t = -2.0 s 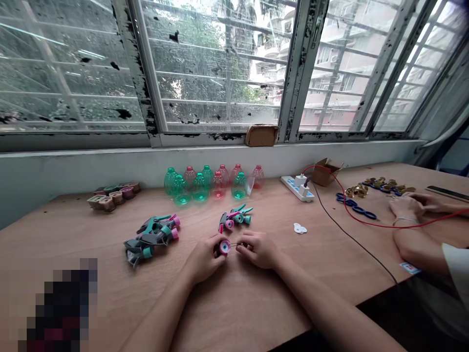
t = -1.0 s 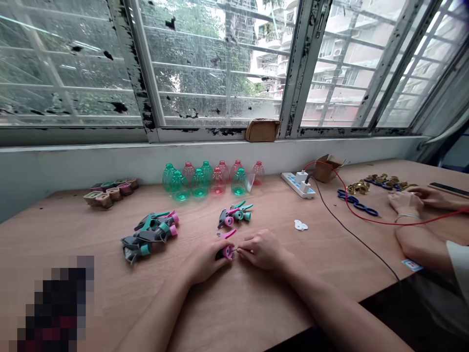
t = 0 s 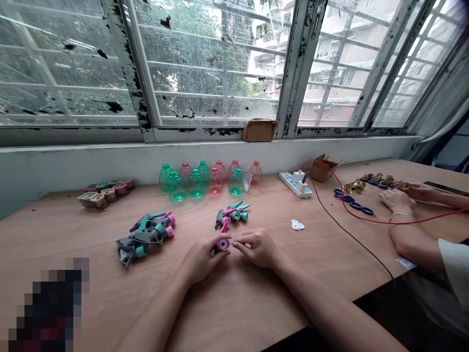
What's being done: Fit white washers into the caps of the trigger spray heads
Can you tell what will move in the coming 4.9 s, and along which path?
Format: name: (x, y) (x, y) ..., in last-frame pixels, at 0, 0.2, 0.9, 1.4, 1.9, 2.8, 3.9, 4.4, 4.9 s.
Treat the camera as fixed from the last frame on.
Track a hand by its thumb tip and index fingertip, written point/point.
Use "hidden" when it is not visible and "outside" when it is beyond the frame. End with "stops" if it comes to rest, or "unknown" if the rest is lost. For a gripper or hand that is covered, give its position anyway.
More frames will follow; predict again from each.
pink and grey trigger spray head: (221, 244) (222, 244) (221, 244) (221, 243) (221, 243) (222, 244) (214, 243) (193, 231) (182, 226)
thin metal pick tool: (232, 243) (233, 242) (232, 242) (232, 241) (232, 240) (236, 239) (301, 219) (246, 222) hidden
small white washer: (224, 244) (225, 244) (225, 242) (225, 242) (225, 241) (230, 239) (294, 222) hidden hidden
left hand: (228, 252)/(232, 239) (229, 251)/(233, 239) (229, 247)/(227, 240) (228, 248)/(229, 242) (229, 246)/(229, 241) (230, 252)/(228, 236) (223, 245)/(222, 238) (202, 236)/(204, 228) (189, 234)/(192, 229)
right hand: (235, 245)/(231, 246) (234, 244)/(230, 246) (234, 244)/(231, 247) (235, 243)/(233, 249) (234, 241)/(234, 249) (236, 242)/(231, 242) (303, 218)/(309, 223) (247, 225)/(241, 223) (223, 227)/(225, 218)

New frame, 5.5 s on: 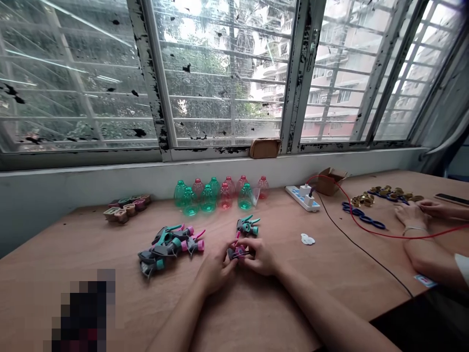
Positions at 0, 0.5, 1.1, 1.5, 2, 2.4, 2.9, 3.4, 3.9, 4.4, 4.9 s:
thin metal pick tool: hidden (245, 245) (242, 249) (244, 253) (241, 253) (242, 250) (245, 256) (247, 258) (245, 252) (244, 249) (243, 249)
small white washer: hidden (233, 252) (232, 251) (236, 255) (234, 253) (235, 252) (238, 259) (240, 263) (237, 256) stops
left hand: (235, 261)/(239, 241) (232, 258)/(235, 248) (234, 258)/(238, 245) (236, 261)/(240, 248) (237, 260)/(240, 249) (237, 259)/(240, 247) (239, 265)/(245, 254) (241, 269)/(248, 257) (238, 263)/(246, 251) (241, 261)/(247, 248) (240, 259)/(245, 244)
right hand: (244, 260)/(234, 247) (243, 246)/(245, 244) (246, 249)/(246, 252) (244, 252)/(251, 256) (243, 253)/(248, 256) (243, 250)/(249, 254) (247, 255)/(250, 258) (249, 259)/(253, 261) (247, 254)/(248, 255) (246, 251)/(245, 251) (244, 252)/(244, 252)

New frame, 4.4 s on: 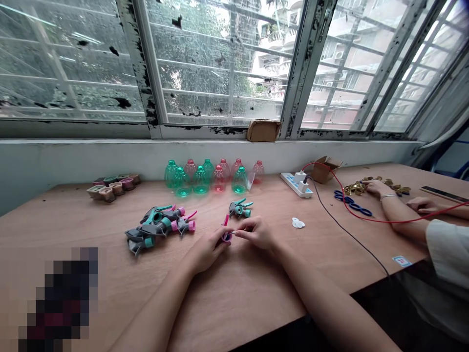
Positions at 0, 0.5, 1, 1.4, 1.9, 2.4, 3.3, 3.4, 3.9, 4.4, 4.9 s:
pink and grey trigger spray head: (224, 236) (223, 234) (217, 228) (210, 225) (210, 225) (185, 209) (180, 216) stops
teal and grey trigger spray head: (245, 210) (245, 210) (245, 210) (245, 210) (245, 210) (245, 210) (250, 208) (255, 208) (233, 237) (227, 240) (225, 240)
thin metal pick tool: (233, 232) (232, 232) (256, 216) (299, 212) (303, 216) (267, 212) hidden hidden hidden hidden (231, 233)
small white washer: (226, 236) (225, 235) (250, 215) (294, 212) (296, 219) hidden hidden hidden hidden hidden hidden
left hand: (228, 243)/(235, 231) (228, 241)/(234, 227) (222, 234)/(224, 222) (214, 229)/(215, 219) (215, 228)/(216, 219) (193, 219)/(197, 206) (222, 237)/(228, 230) (224, 241)/(230, 234) (231, 249)/(234, 232) (228, 250)/(229, 244) (228, 249)/(231, 243)
right hand: (234, 234)/(233, 234) (232, 235)/(232, 234) (254, 218)/(253, 223) (298, 214)/(302, 218) (302, 216)/(305, 218) (271, 216)/(268, 219) (247, 211)/(250, 210) (251, 208)/(252, 208) (233, 245)/(229, 234) (231, 251)/(229, 240) (234, 234)/(235, 240)

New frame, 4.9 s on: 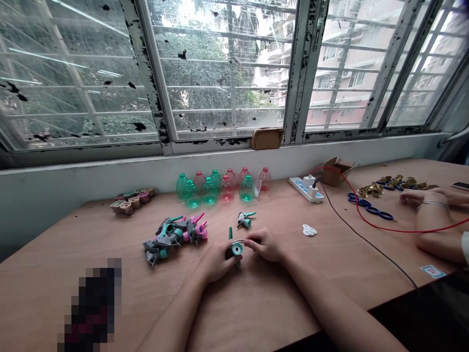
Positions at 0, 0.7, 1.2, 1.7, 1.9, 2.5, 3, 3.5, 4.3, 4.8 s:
thin metal pick tool: (241, 242) (243, 242) (241, 242) (241, 245) (244, 247) (244, 248) (247, 251) (249, 259) stops
left hand: (239, 258)/(241, 252) (236, 254)/(233, 255) (230, 252)/(233, 248) (230, 253)/(233, 253) (230, 254)/(236, 251) (233, 256)/(234, 258) (234, 259)/(238, 259) (236, 263)/(237, 264) (236, 263)/(238, 263) (237, 259)/(237, 263)
right hand: (244, 243)/(245, 248) (244, 241)/(252, 250) (245, 241)/(254, 245) (244, 244)/(254, 247) (247, 245)/(254, 251) (251, 245)/(254, 250) (252, 251)/(252, 254) (261, 255)/(261, 262) (256, 256)/(255, 261) (255, 256)/(249, 259)

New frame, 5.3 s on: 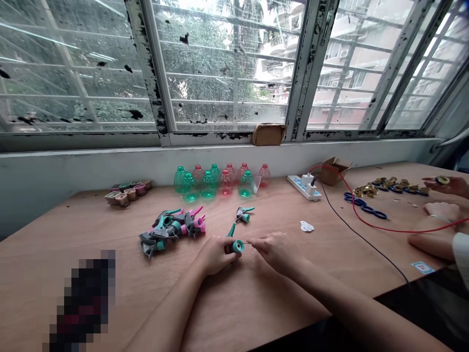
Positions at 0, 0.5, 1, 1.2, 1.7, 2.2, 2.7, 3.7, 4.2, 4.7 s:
thin metal pick tool: (248, 242) (247, 247) (249, 251) (249, 251) (248, 251) (248, 250) (247, 248) (284, 227) (317, 219) (275, 210)
small white washer: (239, 247) (239, 249) (239, 251) (239, 251) (238, 251) (237, 250) (239, 249) (278, 226) (309, 221) hidden
right hand: (256, 246)/(246, 244) (256, 248)/(251, 253) (256, 253)/(250, 256) (257, 251)/(256, 257) (256, 253)/(247, 254) (255, 254)/(245, 251) (252, 252)/(243, 250) (289, 231)/(284, 228) (322, 222)/(318, 222) (278, 219)/(278, 216)

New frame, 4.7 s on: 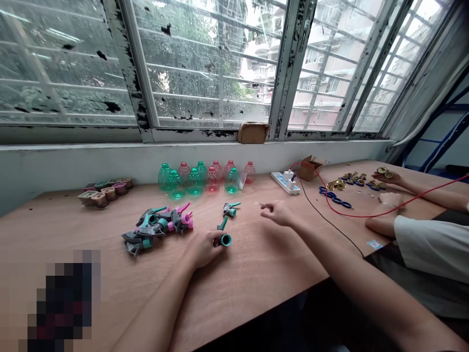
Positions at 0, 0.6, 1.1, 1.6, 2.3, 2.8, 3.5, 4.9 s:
teal and grey trigger spray head: (223, 239) (161, 214) (166, 215) stops
teal and grey trigger spray head: (230, 210) (229, 211) (229, 210) (223, 227) (219, 235) (215, 233) (217, 235) (217, 237)
thin metal pick tool: (259, 204) hidden hidden hidden (228, 230) (227, 233) stops
left hand: (223, 245)/(226, 245) (169, 221)/(172, 212) (195, 219)/(196, 209) (221, 237)/(223, 221) (220, 242)/(225, 234) (217, 240)/(221, 233) (216, 242)/(223, 236) (217, 244)/(222, 241)
right hand: (262, 212)/(262, 210) (231, 218)/(234, 210) (230, 216)/(233, 211) (228, 232)/(223, 223) (228, 233)/(225, 232) (230, 232)/(234, 237) (229, 236)/(235, 242) (229, 236)/(236, 241)

